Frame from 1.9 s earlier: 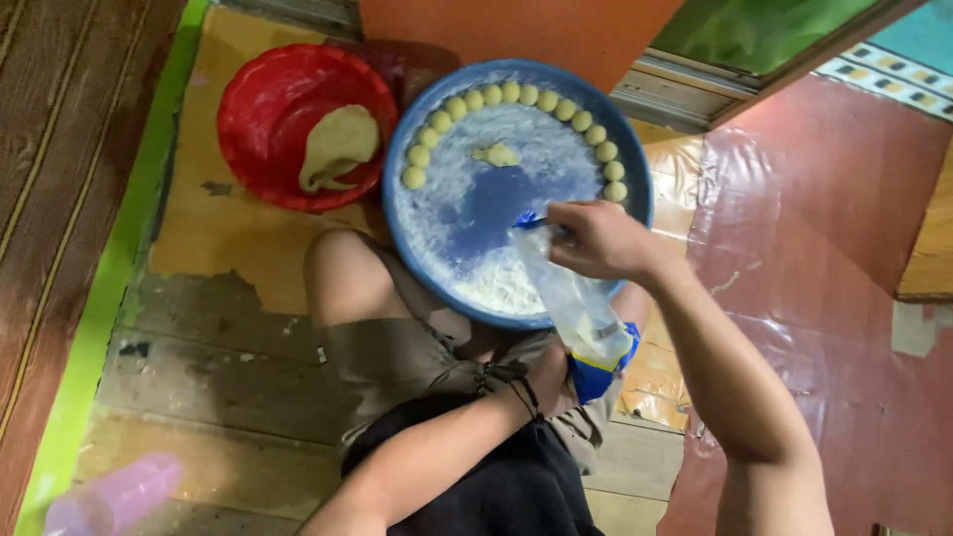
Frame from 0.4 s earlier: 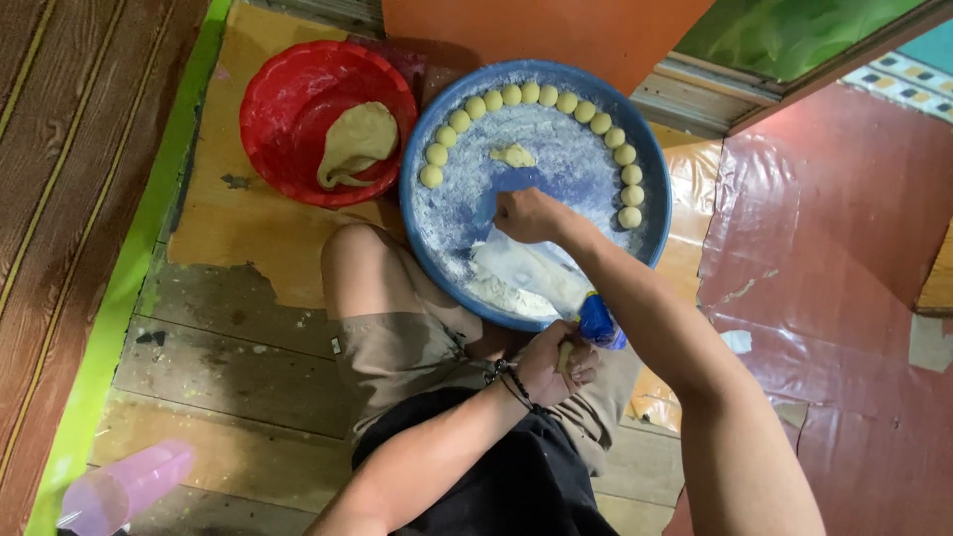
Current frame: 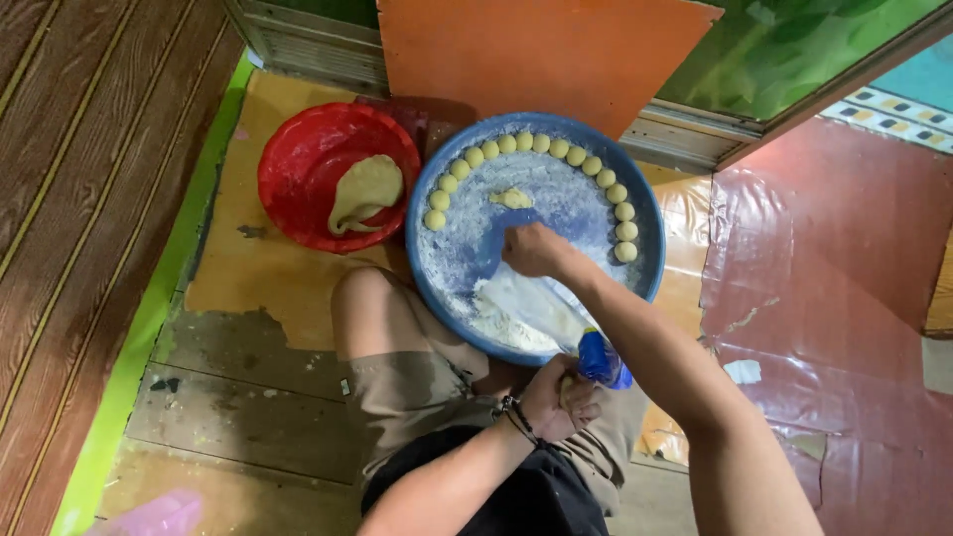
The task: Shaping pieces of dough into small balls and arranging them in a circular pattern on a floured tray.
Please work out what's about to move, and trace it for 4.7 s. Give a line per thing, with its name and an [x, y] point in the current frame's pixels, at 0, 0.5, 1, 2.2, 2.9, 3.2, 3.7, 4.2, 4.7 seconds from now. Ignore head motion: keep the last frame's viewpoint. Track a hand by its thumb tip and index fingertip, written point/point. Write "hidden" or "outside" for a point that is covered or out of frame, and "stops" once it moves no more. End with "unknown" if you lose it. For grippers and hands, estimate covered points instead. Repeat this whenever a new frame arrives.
clear and blue plastic flour bag: [548, 314] [544, 317] [557, 315] [648, 206] [665, 151] [623, 156] [656, 137] stops
small piece of pale yellow dough: [566, 389] [565, 396] [564, 402] hidden [465, 382] [472, 360] [483, 324] [494, 289] [469, 253]
left hand: [577, 365]/[578, 379] [572, 363]/[569, 380] [582, 377]/[577, 397] [518, 262]/[522, 265] [472, 356]/[482, 363] [460, 355]/[465, 385] [460, 281]/[494, 271] [485, 267]/[496, 266] [460, 241]/[470, 233]
right hand: [510, 253]/[516, 259] [505, 252]/[516, 254] [537, 241]/[547, 246] [712, 189]/[716, 188] [703, 152]/[706, 156] [639, 166]/[657, 141] [461, 320]/[462, 277] [513, 263]/[512, 237] [522, 299]/[515, 293]

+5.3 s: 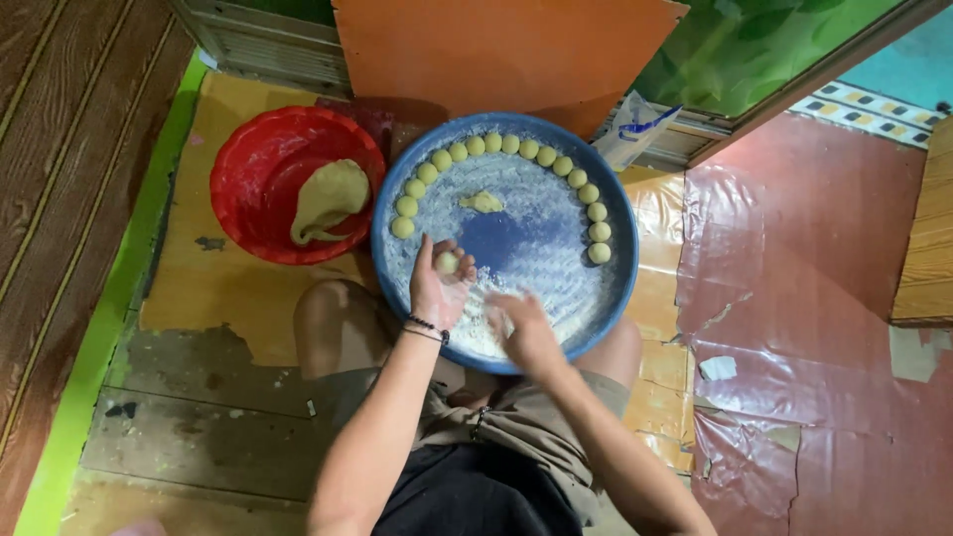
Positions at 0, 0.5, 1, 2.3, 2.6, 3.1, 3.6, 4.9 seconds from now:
small piece of pale yellow dough: [447, 264] hidden hidden hidden hidden [490, 288] [510, 266] [511, 277]
left hand: [430, 232]/[456, 240] [459, 262]/[489, 258] [450, 237]/[484, 229] [451, 247]/[482, 244] [448, 248]/[482, 245] [485, 271]/[497, 266] [506, 286]/[501, 248] [517, 291]/[522, 294]
right hand: [484, 311]/[478, 285] [477, 280]/[478, 250] [467, 276]/[467, 240] [451, 284]/[447, 251] [454, 284]/[453, 252] [495, 270]/[492, 242] [508, 270]/[512, 249] [510, 254]/[496, 254]

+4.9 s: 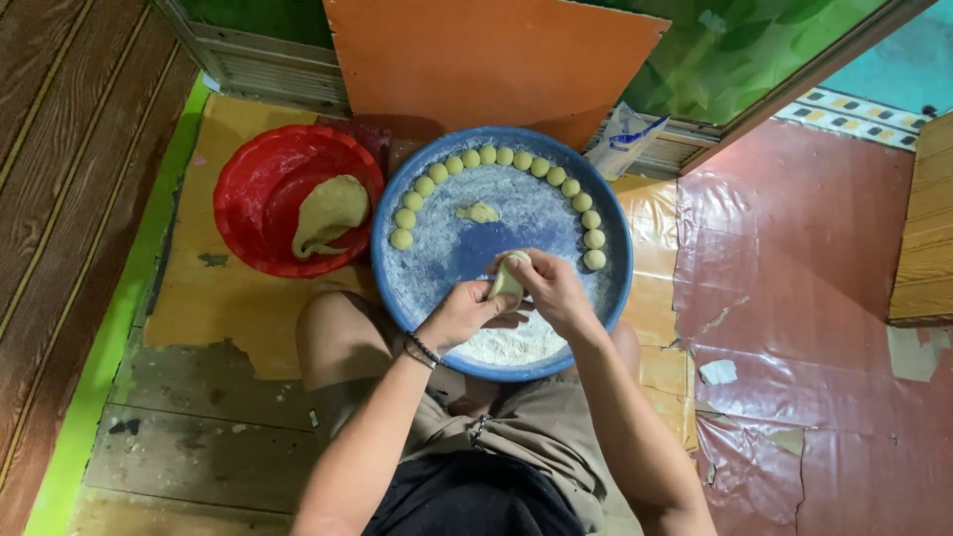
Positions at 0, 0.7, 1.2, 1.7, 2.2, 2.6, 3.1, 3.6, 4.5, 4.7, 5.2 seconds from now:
small piece of pale yellow dough: [508, 280] [511, 286] [489, 290] [497, 288] [502, 287] [512, 281] [500, 297] [498, 283] [519, 287] [516, 282] [490, 296]
left hand: [514, 294]/[520, 297] [515, 323]/[522, 306] [493, 292]/[508, 295] [504, 302]/[507, 302] [509, 315]/[511, 306] [509, 324]/[514, 315] [497, 304]/[508, 298] [496, 298]/[495, 270] [515, 317]/[518, 306] [509, 319]/[512, 304] [477, 282]/[501, 288]
right hand: [505, 257]/[492, 258] [513, 244]/[500, 250] [505, 309]/[491, 270] [496, 271]/[485, 264] [503, 255]/[490, 259] [516, 240]/[503, 243] [512, 283]/[508, 254] [508, 282]/[506, 265] [509, 255]/[501, 269] [517, 242]/[503, 259] [483, 312]/[484, 259]

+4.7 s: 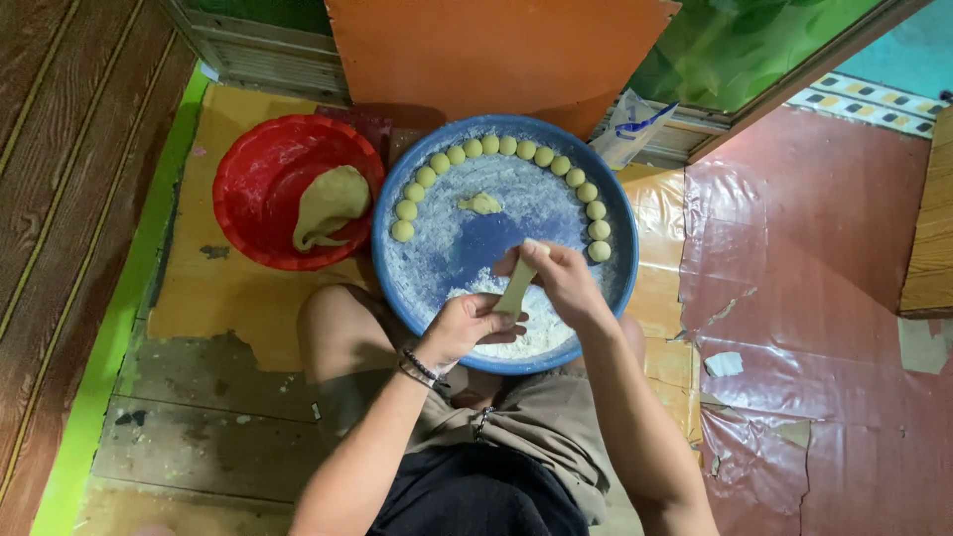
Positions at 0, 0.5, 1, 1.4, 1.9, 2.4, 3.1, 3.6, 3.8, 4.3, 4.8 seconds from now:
small piece of pale yellow dough: [518, 283] [492, 297] [505, 285] [509, 287] [520, 281] [516, 289] [507, 287] [501, 286] [505, 281] [509, 288] [524, 284]
left hand: [511, 320]/[514, 304] [479, 282]/[503, 288] [509, 310]/[501, 268] [505, 307]/[501, 281] [512, 306]/[514, 309] [512, 317]/[518, 309] [491, 292]/[505, 291] [503, 304]/[496, 283] [502, 299]/[499, 286] [513, 310]/[516, 312] [517, 327]/[522, 325]
right hand: [519, 243]/[505, 259] [484, 314]/[486, 260] [517, 280]/[514, 271] [516, 290]/[509, 266] [505, 283]/[497, 274] [522, 251]/[506, 266] [492, 314]/[488, 269] [511, 285]/[509, 273] [516, 278]/[514, 264] [508, 267]/[494, 273] [530, 235]/[516, 243]

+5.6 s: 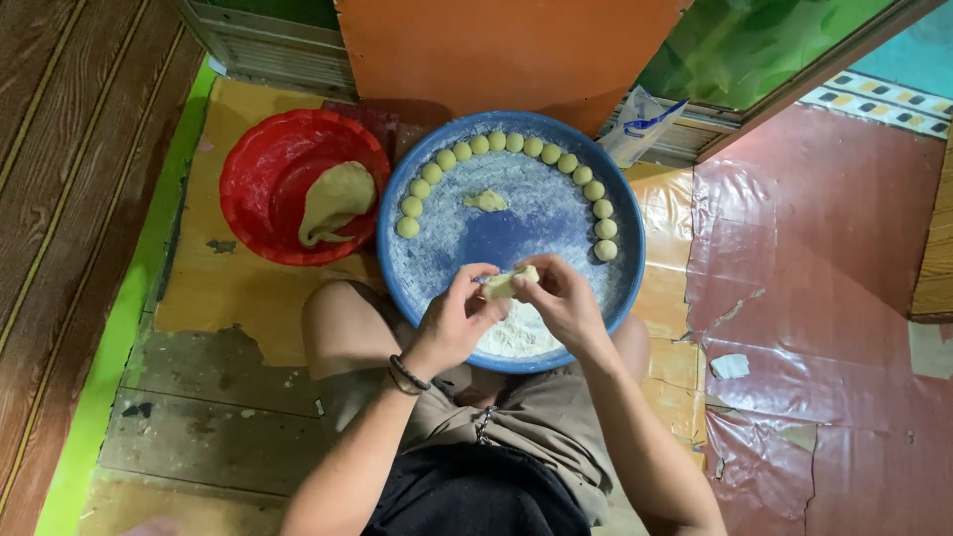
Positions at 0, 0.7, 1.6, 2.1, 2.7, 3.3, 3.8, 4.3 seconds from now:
small piece of pale yellow dough: [508, 283] [505, 288] [511, 289] [505, 286] [512, 295] [506, 295] [505, 287] [508, 253]
left hand: [510, 305]/[499, 275] [505, 306]/[507, 299] [502, 302]/[512, 297] [506, 289]/[519, 291] [515, 309]/[517, 273] [504, 304]/[503, 281] [481, 286]/[486, 274] [486, 279]/[487, 261]
right hand: [515, 280]/[515, 268] [508, 285]/[505, 263] [521, 281]/[526, 260] [496, 310]/[507, 293] [519, 287]/[517, 270] [513, 300]/[514, 279] [537, 291]/[533, 277] [519, 281]/[531, 264]

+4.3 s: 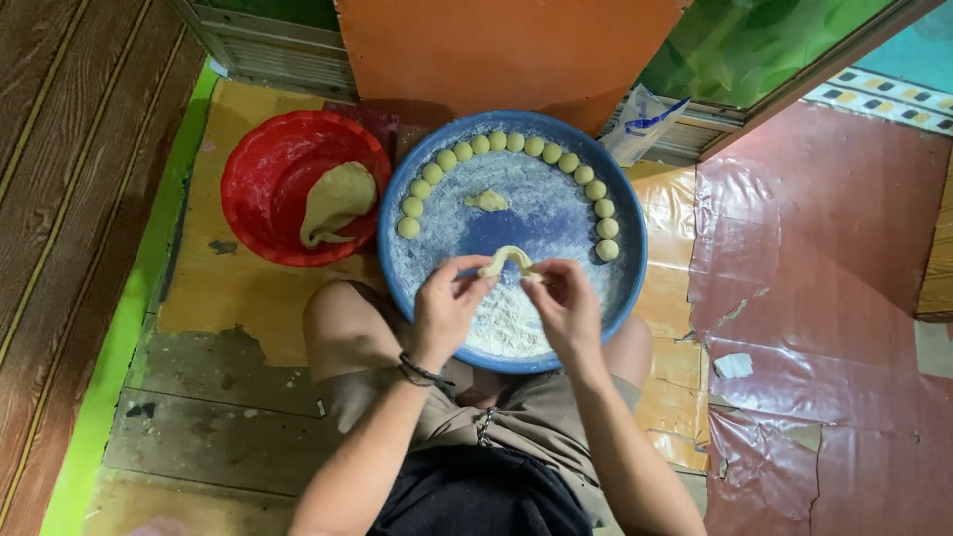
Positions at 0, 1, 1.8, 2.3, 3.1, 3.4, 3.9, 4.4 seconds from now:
small piece of pale yellow dough: [509, 255] [507, 285] [511, 258] [511, 281] [516, 287] [517, 257] [521, 283] [521, 288]
left hand: [487, 281]/[489, 263] [503, 295]/[504, 276] [499, 283]/[497, 257] [516, 298]/[511, 258] [490, 291]/[492, 273] [507, 283]/[498, 254] [510, 286]/[515, 262] [524, 306]/[519, 272]
right hand: [521, 283]/[533, 266] [534, 291]/[533, 275] [507, 289]/[519, 263] [527, 295]/[530, 259] [543, 289]/[548, 273] [531, 286]/[544, 268] [523, 295]/[525, 267] [526, 300]/[530, 275]

